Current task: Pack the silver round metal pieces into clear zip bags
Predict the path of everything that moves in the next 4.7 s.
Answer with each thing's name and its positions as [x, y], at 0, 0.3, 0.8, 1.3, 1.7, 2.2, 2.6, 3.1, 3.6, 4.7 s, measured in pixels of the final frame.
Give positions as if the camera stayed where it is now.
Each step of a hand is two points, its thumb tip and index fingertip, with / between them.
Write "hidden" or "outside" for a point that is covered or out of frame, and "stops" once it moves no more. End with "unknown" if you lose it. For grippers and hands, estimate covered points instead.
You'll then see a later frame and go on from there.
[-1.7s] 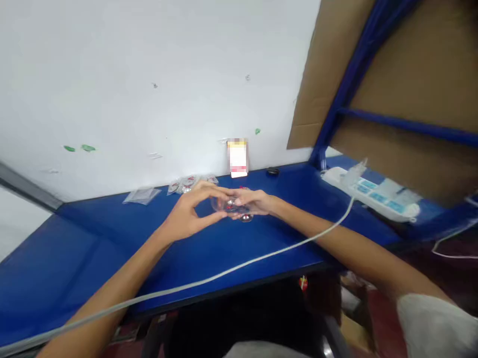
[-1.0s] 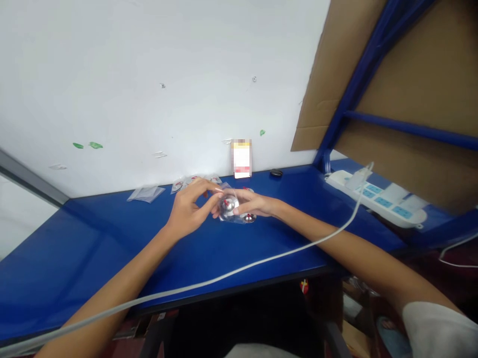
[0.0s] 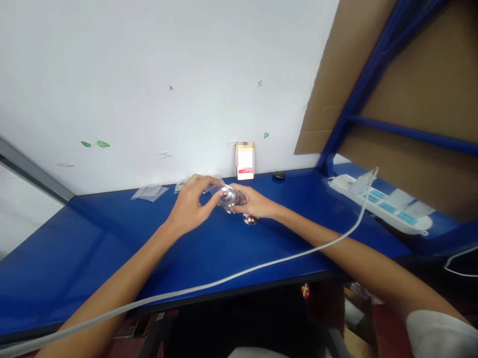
clear zip bag: [231, 199] [229, 197] [229, 199] [224, 200] [225, 197] [225, 203] [227, 209] [227, 198] [228, 201] [226, 206]
silver round metal piece: [228, 197] [227, 195] [225, 198] [222, 200] [224, 198] [224, 204] [223, 210] [226, 200] hidden hidden
left hand: [220, 192]/[223, 187] [218, 192]/[219, 190] [218, 191]/[217, 191] [219, 190]/[215, 189] [219, 190]/[216, 190] [219, 190]/[217, 191] [223, 198]/[223, 199] [222, 190]/[218, 191] [224, 198]/[227, 187] [224, 201]/[224, 200]
right hand: [227, 211]/[222, 195] [227, 209]/[221, 196] [227, 213]/[222, 196] [228, 218]/[216, 202] [228, 208]/[220, 197] [229, 214]/[217, 195] [225, 213]/[215, 206] [227, 190]/[221, 195] [229, 192]/[225, 194] [228, 197]/[227, 200]

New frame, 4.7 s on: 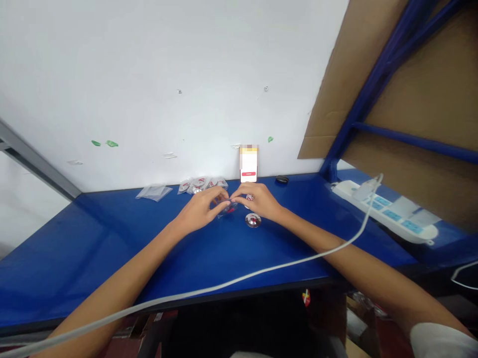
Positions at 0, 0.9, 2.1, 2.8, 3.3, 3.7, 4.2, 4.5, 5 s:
clear zip bag: [230, 208] [225, 208] [201, 183] hidden hidden hidden hidden hidden hidden
left hand: [228, 202]/[228, 202] [232, 211]/[232, 208] [201, 174]/[197, 171] [167, 174]/[168, 178] [165, 174]/[167, 178] [164, 173]/[167, 177] [162, 183]/[154, 180] [164, 196]/[161, 193] [162, 190]/[159, 192]
right hand: [232, 199]/[230, 201] [234, 208]/[231, 210] [256, 181]/[248, 183] [253, 147]/[261, 146] [257, 152]/[261, 147] [254, 153]/[261, 147] [257, 163]/[263, 152] [257, 193]/[254, 194] [256, 192]/[253, 192]

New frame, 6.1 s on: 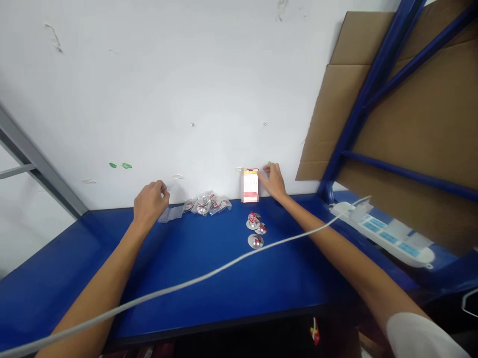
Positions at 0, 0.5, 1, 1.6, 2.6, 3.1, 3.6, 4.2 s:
clear zip bag: [173, 190] [172, 189] [173, 189] [194, 198] [243, 212] [261, 194] [263, 195] [255, 208]
silver round metal piece: [252, 225] [252, 225] [252, 225] [252, 225] [252, 225] [252, 225] [254, 218] [231, 222]
left hand: [165, 191]/[166, 190] [165, 192]/[167, 190] [166, 192]/[167, 190] [194, 194]/[191, 195] [241, 218]/[243, 222] [238, 222]/[240, 224] [255, 223]/[254, 223] [234, 216]/[227, 219]
right hand: [259, 172]/[263, 170] [257, 170]/[263, 170] [256, 175]/[262, 170] [261, 200]/[261, 201] [241, 230]/[238, 204] [256, 199]/[253, 194] [262, 194]/[251, 201] [250, 199]/[242, 207]

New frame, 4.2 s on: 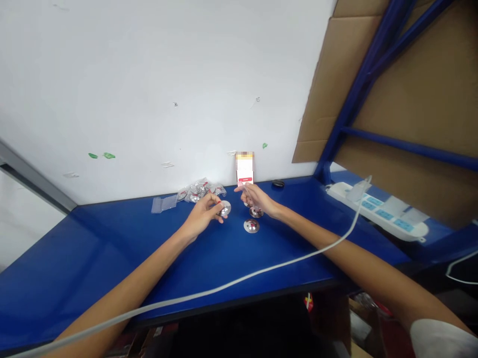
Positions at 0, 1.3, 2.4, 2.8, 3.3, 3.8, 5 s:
clear zip bag: [249, 193] [234, 196] [235, 195] [234, 197] [233, 196] [228, 205] [238, 200]
silver round metal piece: [224, 209] [218, 200] [232, 203] [227, 199] [231, 197] [226, 205] [249, 205]
left hand: [227, 202]/[220, 205] [222, 201]/[228, 201] [226, 210]/[235, 210] [222, 207]/[228, 206] [224, 204]/[229, 194] [217, 198]/[223, 195] [254, 230]/[259, 228]
right hand: [243, 184]/[236, 193] [236, 203]/[238, 193] [238, 192]/[239, 190] [235, 197]/[235, 193] [238, 192]/[237, 193] [226, 222]/[227, 195] [249, 213]/[247, 200]

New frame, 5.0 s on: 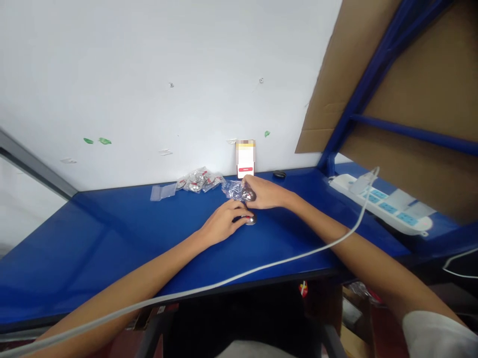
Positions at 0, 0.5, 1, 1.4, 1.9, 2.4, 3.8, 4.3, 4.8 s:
silver round metal piece: [249, 219] [213, 182] [217, 185] [215, 188] [224, 193] [225, 194] [233, 195] hidden hidden
left hand: [251, 220]/[257, 218] [212, 180]/[216, 179] [220, 183]/[213, 181] [219, 186]/[213, 184] [221, 193]/[216, 186] [224, 193]/[215, 187] [218, 188]/[221, 184] [224, 190]/[217, 176] [222, 187]/[217, 187]
right hand: [248, 203]/[246, 191] [247, 200]/[244, 189] [244, 202]/[239, 191] [243, 203]/[239, 192] [241, 204]/[236, 194] [239, 203]/[236, 193] [227, 209]/[233, 188] [228, 195]/[236, 190] [231, 187]/[235, 187]

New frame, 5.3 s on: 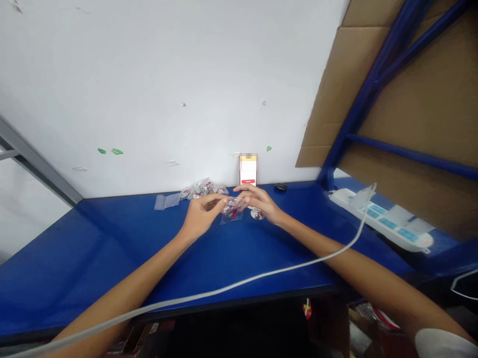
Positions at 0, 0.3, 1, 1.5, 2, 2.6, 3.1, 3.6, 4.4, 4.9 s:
clear zip bag: [233, 209] [236, 210] [236, 209] [236, 210] [233, 213] [231, 212] [232, 207] [230, 207] [181, 187] [193, 192]
left hand: [227, 200]/[230, 201] [231, 205]/[229, 195] [230, 209]/[234, 201] [232, 206]/[231, 203] [229, 208]/[233, 207] [231, 206]/[233, 207] [228, 202]/[228, 201] [229, 202]/[227, 200] [187, 182]/[187, 181] [197, 191]/[199, 191]
right hand: [241, 201]/[234, 192] [235, 202]/[233, 202] [239, 202]/[235, 202] [240, 203]/[233, 206] [235, 205]/[234, 206] [234, 205]/[234, 205] [236, 201]/[236, 199] [237, 199]/[235, 199] [242, 194]/[239, 192] [242, 199]/[236, 198]

